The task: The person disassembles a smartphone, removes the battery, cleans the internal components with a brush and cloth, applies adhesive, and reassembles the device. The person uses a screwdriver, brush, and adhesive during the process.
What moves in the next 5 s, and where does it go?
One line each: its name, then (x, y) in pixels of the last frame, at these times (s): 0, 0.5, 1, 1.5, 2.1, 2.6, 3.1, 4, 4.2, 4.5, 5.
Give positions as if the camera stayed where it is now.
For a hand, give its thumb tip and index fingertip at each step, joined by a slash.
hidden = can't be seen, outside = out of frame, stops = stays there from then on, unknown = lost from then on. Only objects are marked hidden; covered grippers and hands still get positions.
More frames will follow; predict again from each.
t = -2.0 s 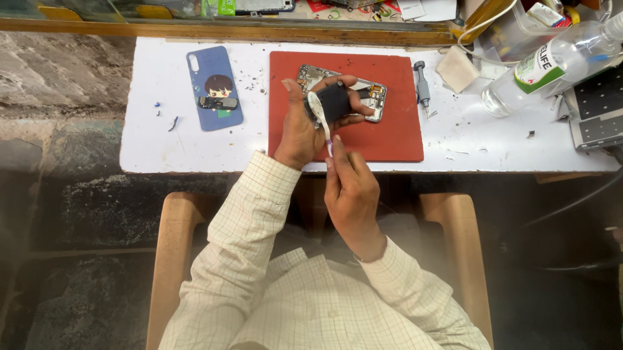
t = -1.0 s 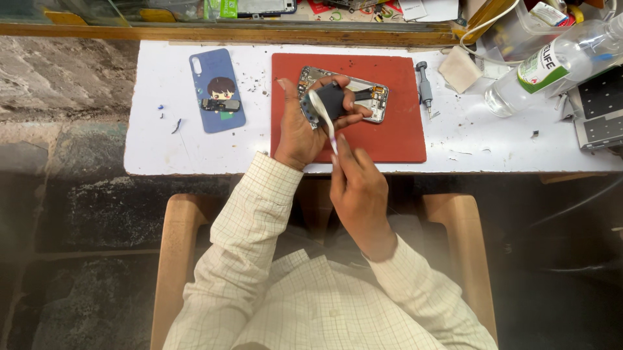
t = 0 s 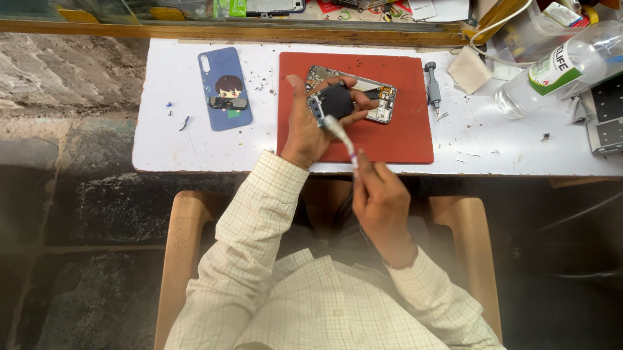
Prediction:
black motherboard cover plate: (333, 102) (335, 103) (341, 104) (358, 109) (344, 137) (339, 134) hidden hidden (331, 136) stops
white and purple toothbrush: (348, 144) (367, 106) (496, 91) (490, 95) (468, 123) (468, 123) (468, 123) (468, 123) (468, 123) (468, 123) (472, 103)
beige cleaning cloth: (469, 70) (469, 70) (469, 70) (469, 70) (469, 70) (459, 62) (459, 41) (407, 130) (405, 144) (389, 144) (306, 151)
left hand: (284, 77)/(352, 84) (292, 80)/(356, 82) (331, 84)/(354, 80) (354, 122)/(370, 93) (336, 156)/(346, 142) (346, 151)/(333, 139) (393, 120)/(372, 70) (389, 111)/(397, 106) (369, 118)/(390, 114) (375, 128)/(373, 97) (301, 140)/(313, 131)
right hand: (360, 168)/(361, 145) (364, 139)/(367, 117) (494, 119)/(497, 104) (486, 110)/(496, 100) (466, 82)/(468, 79) (463, 60)/(476, 53) (465, 40)/(470, 37) (407, 123)/(411, 106) (401, 133)/(409, 128) (414, 144)/(402, 134) (471, 120)/(480, 112)

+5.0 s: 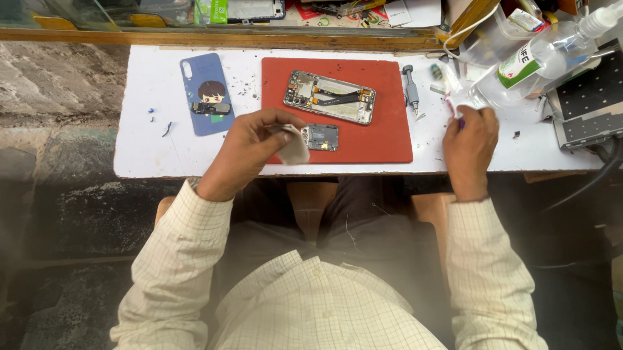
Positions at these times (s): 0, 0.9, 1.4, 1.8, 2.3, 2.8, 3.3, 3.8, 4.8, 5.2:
grey precision screwdriver: (411, 89) (436, 101) (348, 135) (344, 134) (338, 134) (339, 130) (337, 135) (350, 129) (337, 130) (337, 129)
left hand: (289, 139)/(300, 129) (303, 125)/(298, 111) (306, 134)/(299, 120) (308, 137)/(302, 121) (307, 132)/(303, 113) (308, 132)/(303, 112) (307, 132)/(303, 113) (300, 126)/(296, 106) (304, 132)/(299, 112) (304, 131)/(298, 112)
right hand: (451, 119)/(459, 111) (423, 101)/(431, 96) (333, 142)/(334, 130) (330, 142)/(332, 129) (327, 143)/(324, 132) (326, 139)/(324, 130) (325, 142)/(323, 131) (335, 134)/(336, 123) (325, 137)/(324, 125) (325, 137)/(323, 127)

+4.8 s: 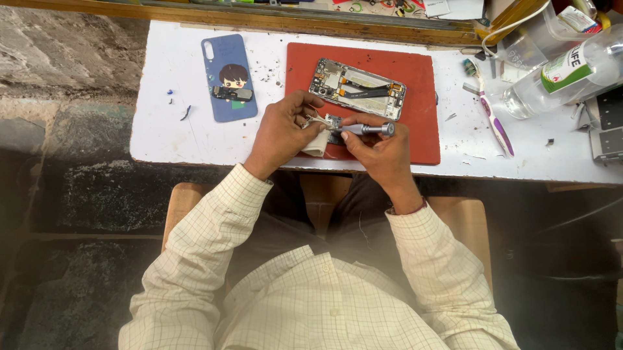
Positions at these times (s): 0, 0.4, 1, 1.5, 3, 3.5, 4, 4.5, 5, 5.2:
black motherboard cover plate: (337, 130) (337, 130) (337, 130) (337, 130) (337, 130) (337, 130) (343, 131) (364, 133) (377, 165) (405, 145)
beige cleaning cloth: (316, 139) (316, 141) (312, 136) (317, 139) (340, 143) (501, 110) (501, 115) (522, 128) stops
grey precision screwdriver: (364, 129) (365, 128) (379, 124) (364, 123) (354, 122) (519, 107) (518, 117) (510, 129) stops
left hand: (324, 127)/(320, 105) (324, 127)/(319, 106) (317, 118)/(312, 96) (322, 124)/(316, 97) (337, 127)/(335, 108) (333, 148)/(332, 110) (329, 150)/(332, 111) (347, 147)/(335, 111) (362, 149)/(355, 141) (350, 137)/(340, 103)
right hand: (345, 134)/(345, 122) (346, 134)/(344, 123) (356, 127)/(357, 115) (345, 128)/(345, 116) (349, 135)/(347, 119) (512, 110)/(516, 97) (511, 122)/(521, 119) (439, 161)/(458, 150) (371, 167)/(378, 163) (389, 161)/(412, 141)

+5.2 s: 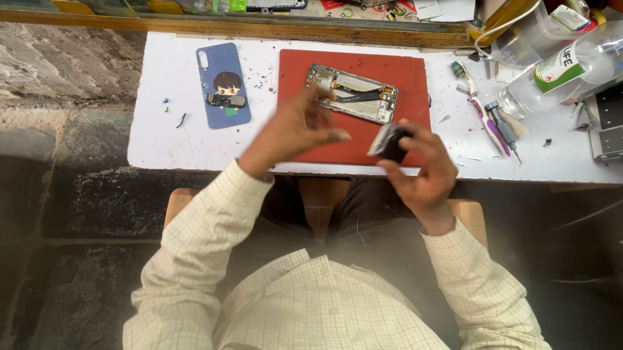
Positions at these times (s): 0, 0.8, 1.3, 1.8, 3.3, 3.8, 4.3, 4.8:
black motherboard cover plate: (390, 143) (414, 135) (361, 129) (335, 117) (278, 73) (284, 76) (318, 96) (335, 108)
opened smartphone body: (350, 94) (352, 123) (354, 128) stops
left hand: (343, 138)/(334, 106) (321, 148)/(311, 91) (326, 129)/(324, 114) (318, 116)/(318, 113) (259, 83)/(254, 81) (265, 87)/(259, 84) (298, 106)/(295, 102) (319, 119)/(314, 117)
right hand: (382, 161)/(403, 140) (446, 142)/(406, 126) (345, 146)/(369, 127) (341, 142)/(359, 125) (382, 145)/(386, 137) (346, 154)/(332, 138) (357, 143)/(351, 131) (357, 125)/(360, 111)

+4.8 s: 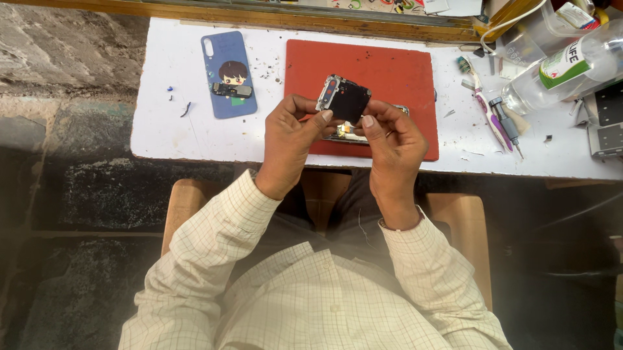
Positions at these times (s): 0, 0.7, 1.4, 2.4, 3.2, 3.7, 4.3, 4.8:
black motherboard cover plate: (344, 99) (377, 98) (434, 97) stops
blue and white glue tube: hidden hidden hidden hidden hidden hidden (547, 16) (372, 145)
left hand: (326, 111)/(322, 109) (345, 144)/(342, 120) (333, 150)/(332, 131) (332, 149)/(326, 125) (329, 141)/(326, 93) (328, 134)/(323, 90) (306, 115)/(302, 96) (336, 148)/(338, 139)
right hand: (366, 118)/(369, 103) (369, 119)/(383, 93) (420, 115)/(439, 94) (423, 113)/(441, 94) (507, 62)/(511, 52) unknown

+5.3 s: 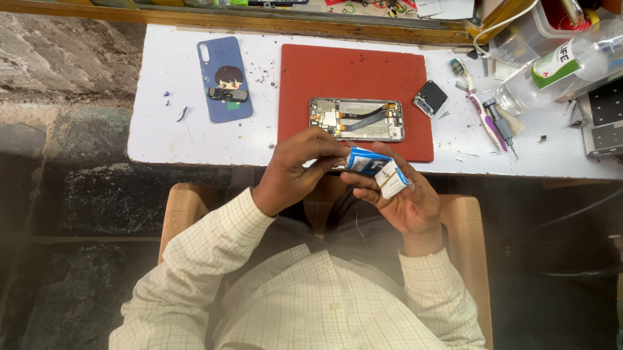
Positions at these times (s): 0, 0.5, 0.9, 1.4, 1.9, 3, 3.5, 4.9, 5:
blue and white glue tube: (375, 167) (367, 158) (383, 152) (369, 140) (369, 139) (356, 134) (356, 134) (380, 134) (385, 133)
left hand: (339, 161)/(344, 151) (343, 156)/(343, 145) (305, 114)/(300, 131) (329, 129)/(322, 113) (335, 128)/(322, 114) (336, 124)/(319, 110) (336, 125)/(319, 109) (335, 127)/(319, 110) (331, 124)/(318, 108)
right hand: (410, 182)/(376, 146) (371, 169)/(375, 150) (383, 161)/(389, 145) (369, 148)/(373, 131) (367, 146)/(372, 130) (357, 140)/(360, 125) (357, 139)/(360, 124) (380, 139)/(382, 129) (393, 142)/(395, 127)

